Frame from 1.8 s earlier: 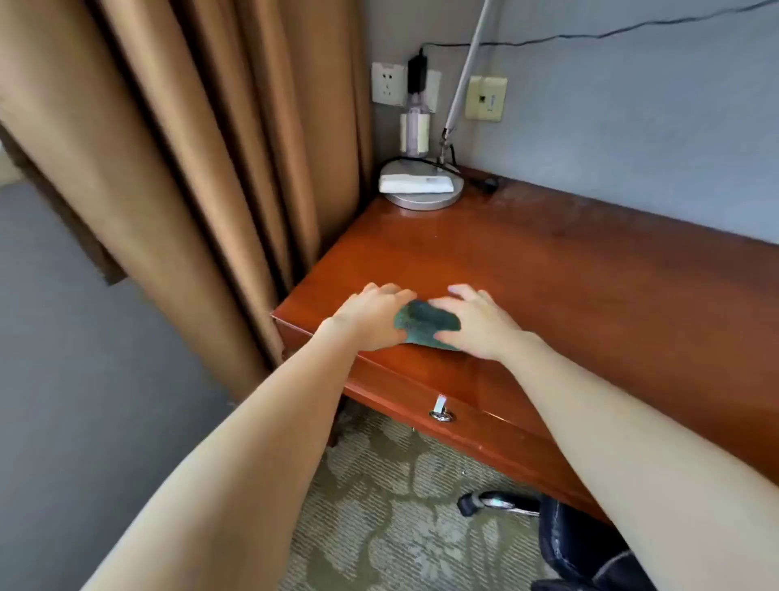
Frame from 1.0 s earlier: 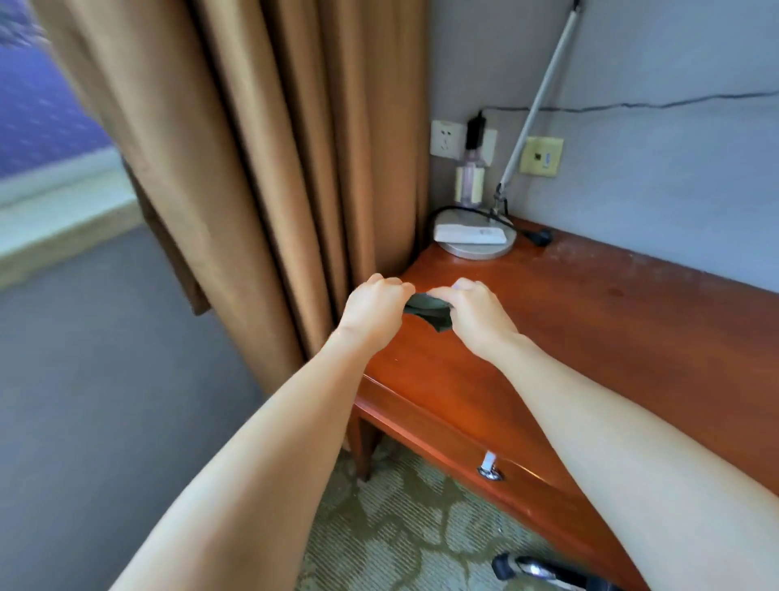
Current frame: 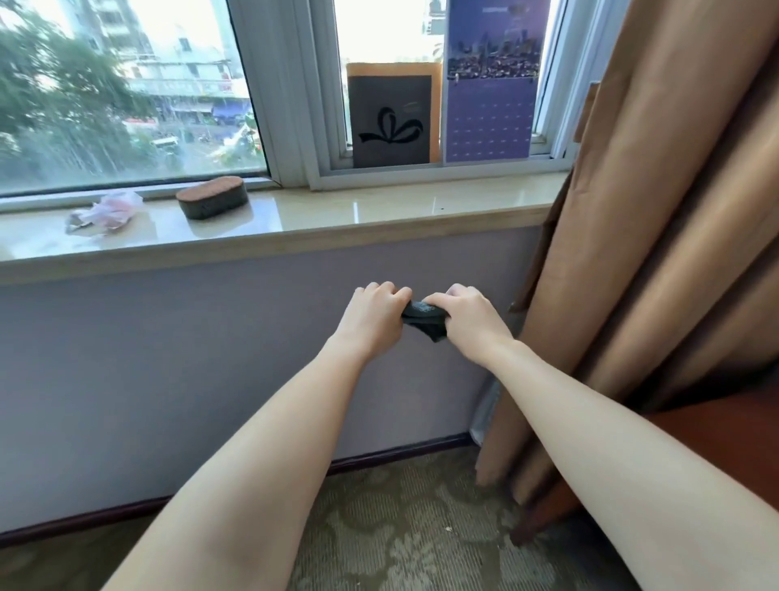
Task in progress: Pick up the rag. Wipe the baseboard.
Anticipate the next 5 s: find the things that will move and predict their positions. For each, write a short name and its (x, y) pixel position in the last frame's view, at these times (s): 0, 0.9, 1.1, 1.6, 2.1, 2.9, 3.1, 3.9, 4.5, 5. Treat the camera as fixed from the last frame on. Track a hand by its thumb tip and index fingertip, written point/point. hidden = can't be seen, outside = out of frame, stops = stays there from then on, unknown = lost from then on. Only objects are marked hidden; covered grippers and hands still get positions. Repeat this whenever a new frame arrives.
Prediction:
dark green rag: (425, 318) (413, 421) (411, 431) (416, 447) (440, 447) (461, 439) (461, 439) (462, 440) stops
left hand: (393, 304)/(398, 298) (397, 419)/(401, 410) (398, 429)/(401, 421) (407, 446)/(410, 436) (429, 457)/(432, 447) (453, 444)/(454, 445) (454, 443)/(454, 445) (455, 448)/(454, 448) stops
right hand: (454, 313)/(421, 299) (423, 417)/(412, 405) (419, 426)/(410, 418) (421, 445)/(417, 438) (446, 448)/(440, 438) (466, 434)/(465, 431) (463, 431)/(465, 429) (467, 443)/(465, 436) (473, 446)/(469, 438) (479, 442)/(472, 434)

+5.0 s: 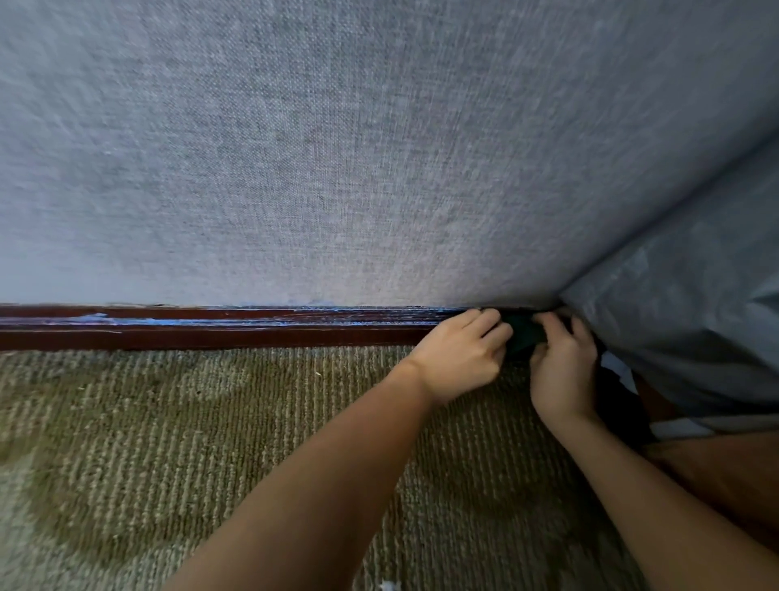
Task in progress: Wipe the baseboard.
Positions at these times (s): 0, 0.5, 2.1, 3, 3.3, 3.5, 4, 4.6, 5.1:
dark green rag: (521, 331) (544, 323) (460, 327) (463, 333) (479, 334) (479, 334) (500, 334) (510, 334) (472, 335)
left hand: (495, 347)/(485, 354) (521, 333)/(512, 337) (433, 331)/(428, 330) (437, 345)/(432, 345) (454, 343)/(448, 345) (453, 343)/(446, 346) (475, 343)/(465, 354) (482, 351)/(472, 356) (442, 349)/(440, 349)
right hand: (551, 344)/(535, 315) (563, 333)/(549, 308) (484, 330)/(470, 304) (484, 325)/(472, 316) (497, 340)/(484, 318) (500, 351)/(490, 321) (524, 347)/(504, 323) (538, 342)/(522, 315) (502, 344)/(484, 319)

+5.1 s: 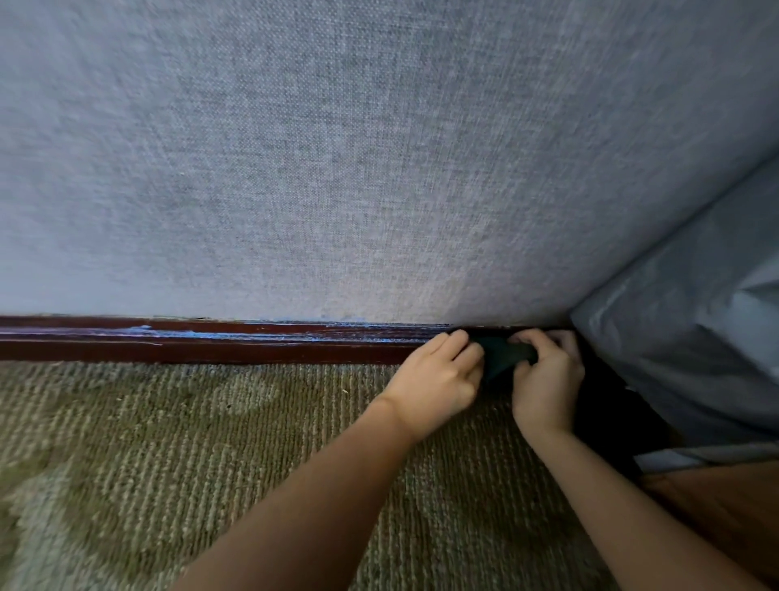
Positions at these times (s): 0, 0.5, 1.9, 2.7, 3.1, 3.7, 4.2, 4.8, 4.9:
dark green rag: (500, 355) (524, 355) (531, 353) (456, 340) (452, 338) (472, 341) (452, 343) (456, 352) (441, 352)
left hand: (471, 368)/(468, 369) (495, 363)/(488, 365) (501, 365)/(495, 374) (423, 360)/(430, 346) (421, 356)/(427, 353) (445, 351)/(444, 353) (422, 348)/(424, 342) (428, 362)/(422, 374) (413, 362)/(408, 373)
right hand: (531, 365)/(512, 339) (551, 365)/(533, 338) (557, 368)/(541, 337) (470, 358)/(469, 332) (471, 362)/(466, 335) (492, 360)/(484, 333) (475, 360)/(463, 332) (476, 368)/(464, 338) (460, 362)/(455, 335)

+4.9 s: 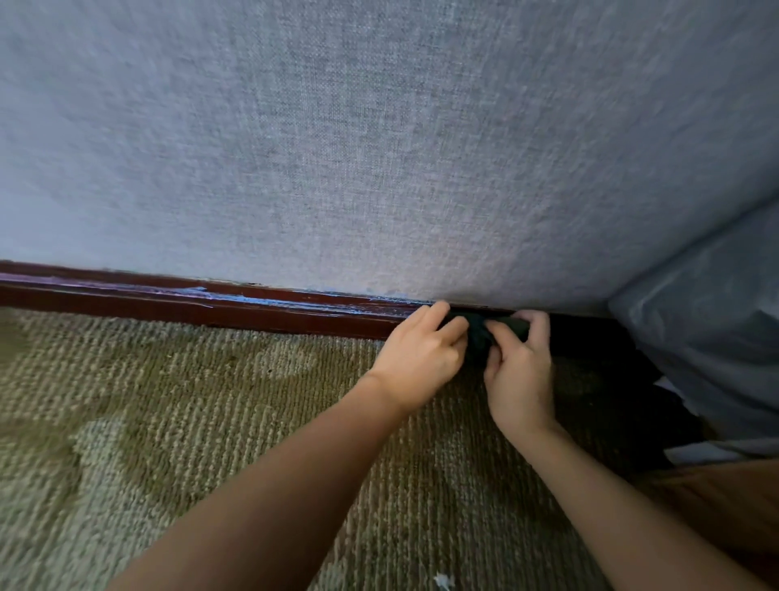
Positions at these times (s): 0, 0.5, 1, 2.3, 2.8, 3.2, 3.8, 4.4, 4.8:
dark green rag: (478, 333) (501, 331) (497, 324) (471, 324) (495, 326) (507, 328) (510, 343) (482, 344) (445, 363)
left hand: (453, 339)/(444, 351) (468, 338)/(463, 341) (468, 326)/(465, 333) (441, 332)/(450, 321) (464, 322)/(463, 322) (478, 332)/(474, 335) (476, 351)/(483, 341) (450, 352)/(452, 346) (391, 391)/(413, 355)
right hand: (495, 344)/(492, 318) (527, 348)/(515, 320) (515, 338)/(510, 311) (494, 342)/(486, 310) (518, 337)/(502, 309) (531, 340)/(512, 308) (537, 354)/(524, 322) (509, 360)/(496, 328) (462, 355)/(458, 345)

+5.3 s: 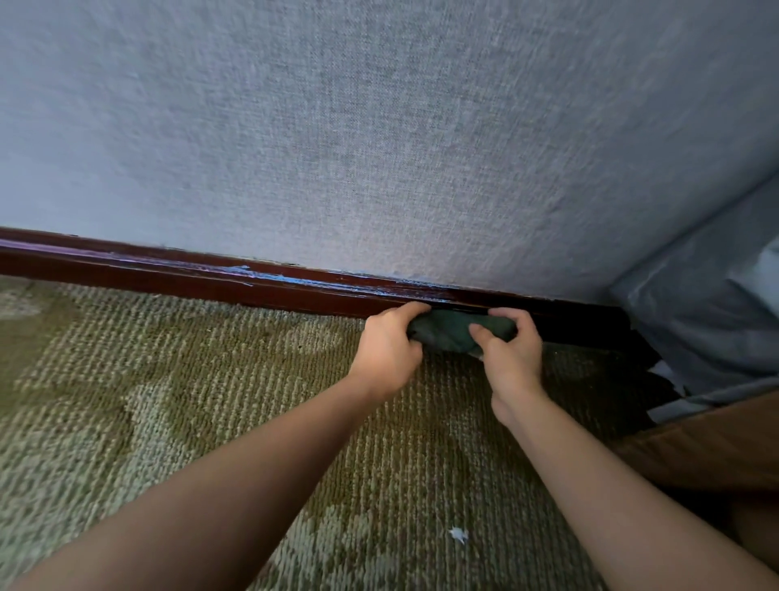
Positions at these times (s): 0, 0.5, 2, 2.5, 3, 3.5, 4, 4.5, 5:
dark green rag: (455, 330) (454, 313) (450, 302) (441, 306) (442, 300) (476, 321) (449, 317) (441, 312) (427, 314)
left hand: (405, 335)/(426, 297) (431, 331)/(439, 292) (423, 311)/(425, 304) (415, 310)/(417, 303) (413, 308)/(415, 300) (451, 321)/(451, 314) (428, 324)/(425, 321) (423, 322)/(427, 318) (404, 317)/(403, 314)
right hand: (469, 325)/(482, 309) (474, 309)/(471, 301) (472, 303)/(460, 281) (461, 313)/(455, 288) (459, 307)/(454, 282) (493, 327)/(486, 301) (462, 324)/(446, 297) (451, 319)/(438, 295) (441, 321)/(426, 294)

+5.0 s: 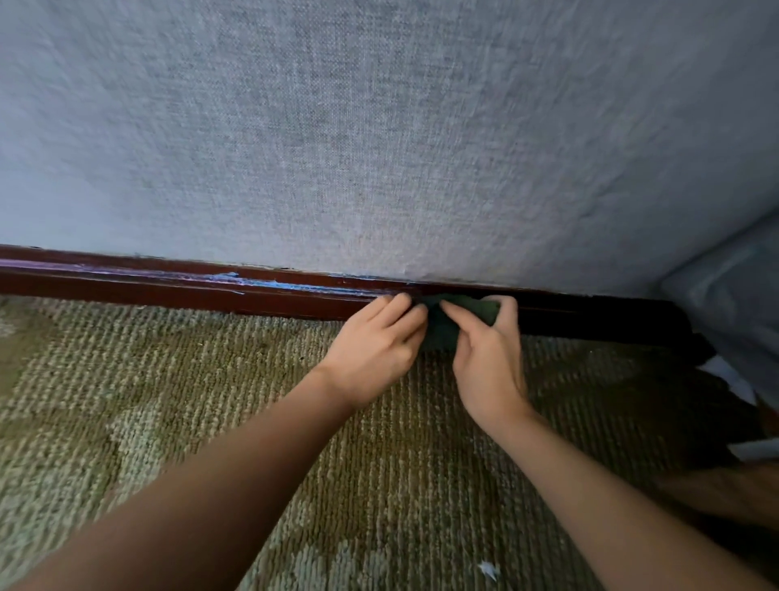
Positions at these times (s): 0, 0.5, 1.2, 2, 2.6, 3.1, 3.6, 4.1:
dark green rag: (444, 318) (468, 305) (453, 304) (445, 304) (436, 303) (432, 304) (435, 305) (471, 310)
left hand: (418, 324)/(417, 318) (441, 307)/(442, 303) (422, 304)/(422, 294) (415, 308)/(421, 293) (408, 305)/(411, 294) (402, 307)/(404, 292) (406, 309)/(410, 291) (441, 312)/(442, 296)
right hand: (461, 325)/(443, 294) (489, 317)/(476, 287) (471, 313)/(458, 283) (463, 313)/(451, 282) (448, 312)/(444, 276) (448, 313)/(436, 275) (452, 312)/(437, 275) (490, 316)/(468, 280)

